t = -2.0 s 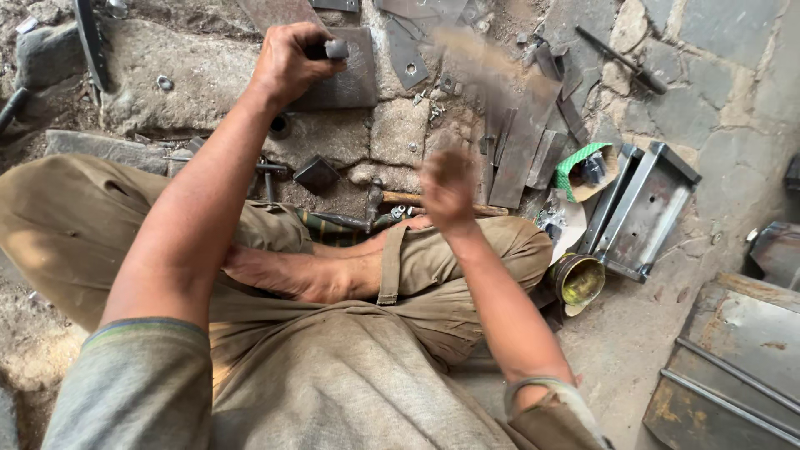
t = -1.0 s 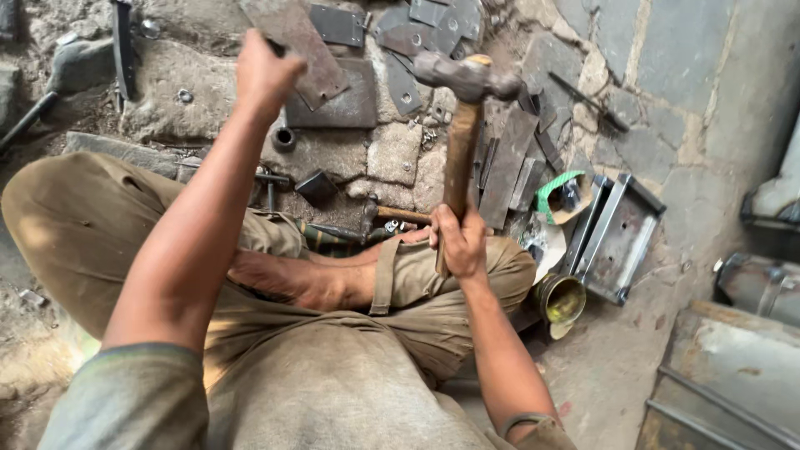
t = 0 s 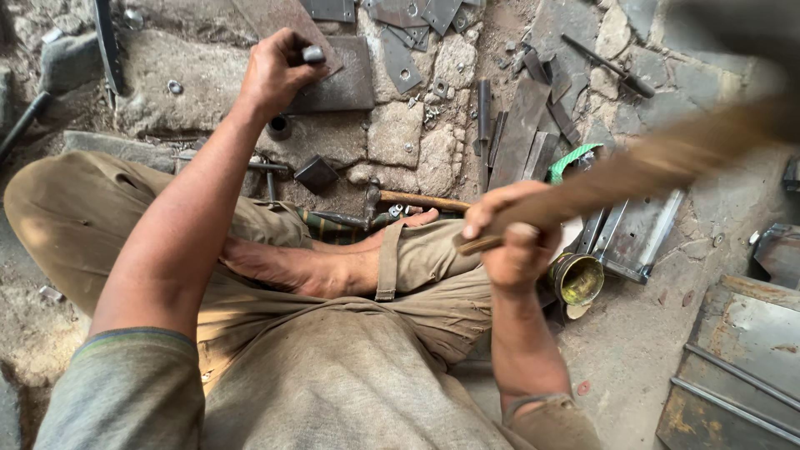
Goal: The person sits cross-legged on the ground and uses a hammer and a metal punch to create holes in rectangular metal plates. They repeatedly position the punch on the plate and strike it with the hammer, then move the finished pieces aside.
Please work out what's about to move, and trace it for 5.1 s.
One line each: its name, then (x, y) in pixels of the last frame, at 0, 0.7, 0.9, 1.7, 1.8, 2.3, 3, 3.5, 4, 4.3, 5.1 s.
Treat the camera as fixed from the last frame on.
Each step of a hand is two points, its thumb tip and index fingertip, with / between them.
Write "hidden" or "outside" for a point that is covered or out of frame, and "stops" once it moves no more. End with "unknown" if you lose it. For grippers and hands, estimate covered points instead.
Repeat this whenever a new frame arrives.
large wooden-handled ball-peen hammer: (650, 160) (448, 126) (471, 117) (463, 127) (459, 133) (631, 73) (399, 109) (371, 99) (383, 125) (380, 117) (373, 122)
long rectangular steel plate: (285, 21) (285, 21) (285, 18) outside outside (285, 13) (297, 30) (300, 28) (298, 27) (294, 25) (288, 20)
short thick metal punch: (311, 55) (322, 84) (355, 125) stops
left hand: (323, 70)/(312, 55) (323, 91)/(312, 73) (291, 44)/(242, 35) (288, 27)/(253, 5) (290, 14)/outside (293, 55)/(263, 50) (300, 53)/(264, 20) (306, 52)/(266, 18) (305, 55)/(264, 16) (302, 53)/(263, 19) (298, 54)/(261, 22)
right hand: (519, 230)/(507, 202) (437, 181)/(433, 178) (466, 184)/(456, 179) (453, 187)/(447, 185) (447, 191)/(441, 189) (518, 175)/(493, 158) (413, 159)/(416, 159) (399, 158)/(405, 166) (398, 162)/(405, 169) (402, 154)/(413, 163) (394, 155)/(404, 167)

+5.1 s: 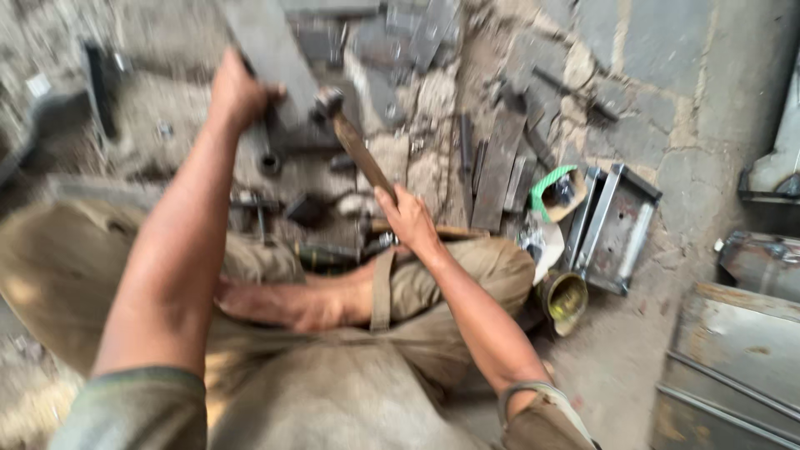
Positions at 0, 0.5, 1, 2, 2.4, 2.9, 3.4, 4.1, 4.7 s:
large wooden-handled ball-peen hammer: (360, 153) (408, 225) (413, 228) (416, 219) (435, 172) (383, 102) (379, 130) (439, 128) (534, 118)
long rectangular steel plate: (275, 60) (339, 49) (347, 86) (350, 111) (350, 111) (350, 111) (350, 111) (330, 104) (274, 103)
dark square metal block: (306, 209) (306, 209) (306, 209) (302, 204) (295, 94) (295, 94) (289, 112) (321, 115) (298, 114)
left hand: (284, 89)/(247, 60) (276, 57)/(273, 34) (297, 120)/(289, 91) (293, 198)/(306, 178) (302, 122)/(288, 70) (298, 120)/(288, 68) (284, 138)/(276, 85) (314, 135)/(309, 91) (292, 146)/(286, 94)
right hand: (382, 184)/(391, 194) (420, 235)/(392, 255) (424, 233)/(390, 252) (424, 217)/(403, 237) (439, 218)/(421, 224) (393, 155)/(388, 164) (392, 178)/(390, 189) (430, 195)/(419, 186) (486, 211)/(460, 197)

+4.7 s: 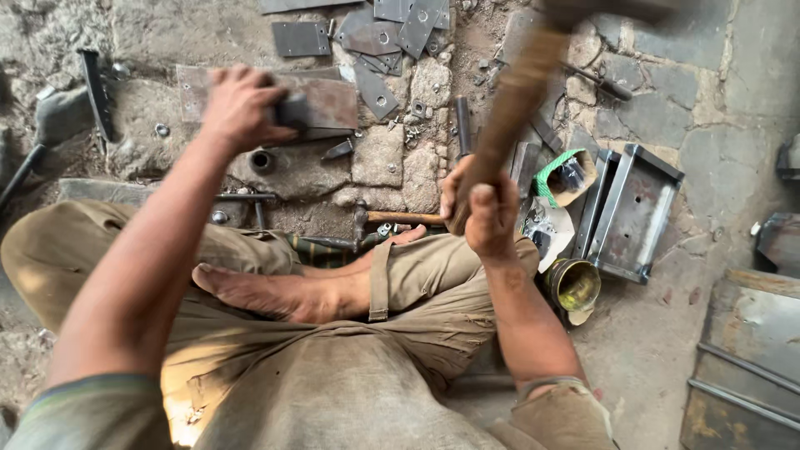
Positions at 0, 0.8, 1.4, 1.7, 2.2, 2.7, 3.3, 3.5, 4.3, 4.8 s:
large wooden-handled ball-peen hammer: (519, 94) (604, 109) (511, 90) (384, 119) (395, 130) (414, 243) (417, 259) stops
long rectangular steel plate: (268, 100) (251, 91) (221, 95) (223, 92) (223, 92) (231, 93) (272, 126) (279, 144) outside outside
long rectangular steel plate: (522, 162) (522, 162) (522, 162) (522, 162) (522, 162) (522, 162) (522, 162) (522, 162) (522, 162) (503, 152)
dark square metal block: (294, 110) (328, 93) (316, 92) (320, 99) (324, 126) (337, 184) stops
left hand: (292, 143)/(284, 92) (323, 125)/(315, 77) (310, 124)/(304, 76) (316, 124)/(312, 75) (322, 152)/(313, 109) (241, 101)/(251, 75) (278, 151)/(269, 141) (226, 132)/(254, 132) (122, 157)/(132, 148) (158, 150)/(157, 138)
right hand: (476, 195)/(453, 183) (494, 196)/(467, 177) (469, 182)/(447, 169) (400, 165)/(402, 177) (416, 181)/(419, 187) (416, 253)/(430, 249) (383, 180)/(364, 161) (381, 180)/(370, 169) (404, 111)/(442, 94) (486, 174)/(496, 165)

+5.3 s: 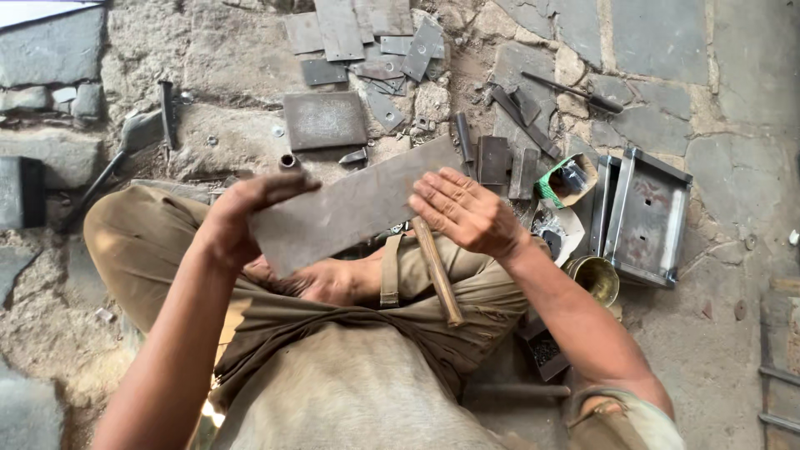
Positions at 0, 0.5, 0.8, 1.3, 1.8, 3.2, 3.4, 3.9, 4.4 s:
large wooden-handled ball-peen hammer: (431, 256) (431, 256) (431, 256) (431, 256) (431, 256) (431, 256) (426, 238) (617, 220) (470, 124)
long rectangular steel plate: (356, 206) (357, 240) (365, 226) (321, 127) (278, 104) (270, 123) stops
long thin metal punch: (251, 197) (251, 197) (251, 197) (251, 197) (281, 207) (302, 146) (300, 141) (306, 128) (304, 137)
left hand: (255, 180)/(299, 175) (298, 278)/(305, 240) (313, 294)/(326, 266) (317, 209)/(323, 181) (277, 200)/(274, 203) (305, 145)/(303, 141) (301, 147)/(298, 142) (307, 144)/(298, 134) (308, 150)/(297, 141)
right hand: (431, 202)/(414, 189) (409, 220)/(400, 214) (435, 186)/(409, 179) (388, 124)/(362, 129) (311, 131)/(309, 130) (421, 227)/(445, 207) (418, 234)/(420, 228) (642, 211)/(592, 179) (440, 204)/(423, 193)

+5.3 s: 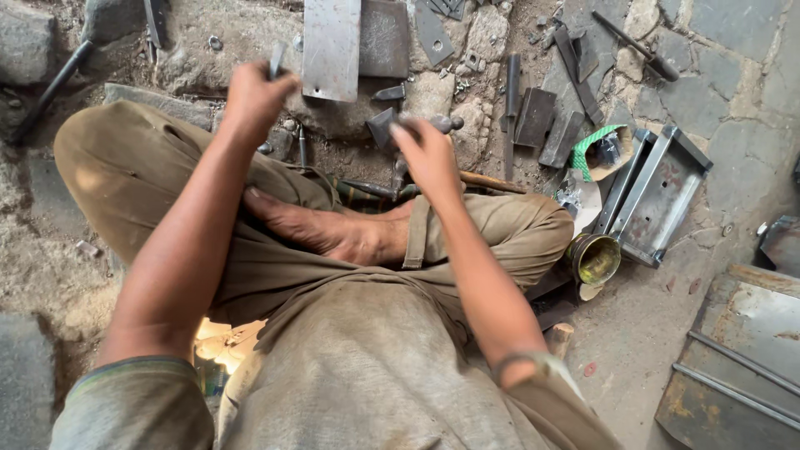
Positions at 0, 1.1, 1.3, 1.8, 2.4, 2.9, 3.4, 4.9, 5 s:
large wooden-handled ball-peen hammer: (431, 162) (454, 198) (451, 196) (440, 196) (439, 198) (736, 256) (768, 289) (456, 184) (453, 181)
long rectangular steel plate: (331, 37) (331, 37) (331, 37) (331, 37) (331, 37) (331, 37) (331, 37) outside outside
long thin metal punch: (276, 60) (275, 38) (281, 42) (298, 42) (313, 49) (321, 48) (336, 59) (268, 43) outside
left hand: (292, 75)/(287, 76) (277, 29)/(264, 17) (284, 30)/(272, 22) (309, 35)/(288, 26) (323, 51)/(307, 39) (329, 67)/(324, 50) (339, 72)/(338, 55) outside/(277, 1) outside
right hand: (399, 127)/(403, 122) (438, 159)/(461, 145) (434, 201)/(452, 185) (436, 187)/(424, 189) (425, 185)/(423, 188) (796, 304)/outside outside (460, 170)/(442, 186) (458, 172)/(441, 188)

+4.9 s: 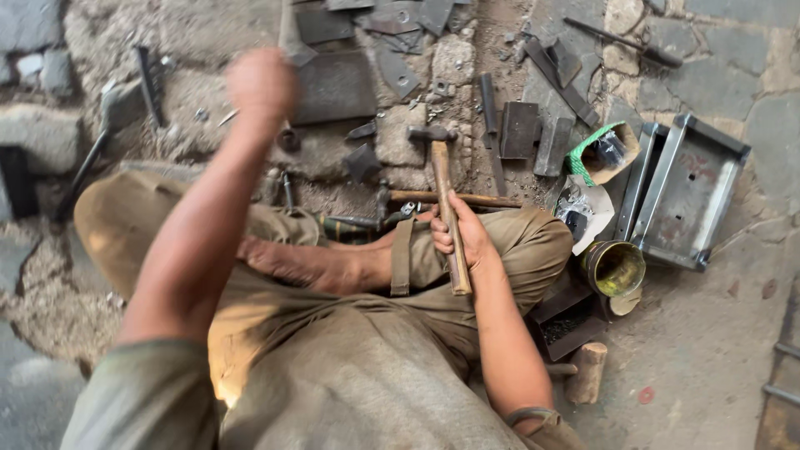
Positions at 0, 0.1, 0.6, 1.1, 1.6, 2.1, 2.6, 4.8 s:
large wooden-handled ball-peen hammer: (448, 206) (445, 204) (444, 200) (442, 201) (442, 197) (528, 91) (404, 97) (383, 100)
long rectangular steel plate: (288, 44) (264, 57) (243, 73) (243, 73) (243, 73) (243, 73) (243, 73) (258, 103)
short thick metal punch: (361, 130) (361, 130) (361, 130) (358, 114) (316, 34) (324, 42) (316, 46) hidden
long thin metal punch: (244, 108) (221, 38) (277, 99) (385, 143) stops
left hand: (274, 65)/(263, 69) (245, 57)/(244, 57) (291, 105)/(275, 118) (367, 128)/(359, 123) (327, 53)/(320, 35) (338, 59)/(336, 40) (333, 70)/(309, 13) (292, 136)/(308, 82)
right hand: (453, 192)/(437, 210) (452, 194)/(436, 212) (449, 194)/(433, 211) (445, 194)/(431, 206) (432, 211)/(432, 216) (487, 169)/(481, 152) (411, 139)/(416, 146) (408, 140)/(418, 127)

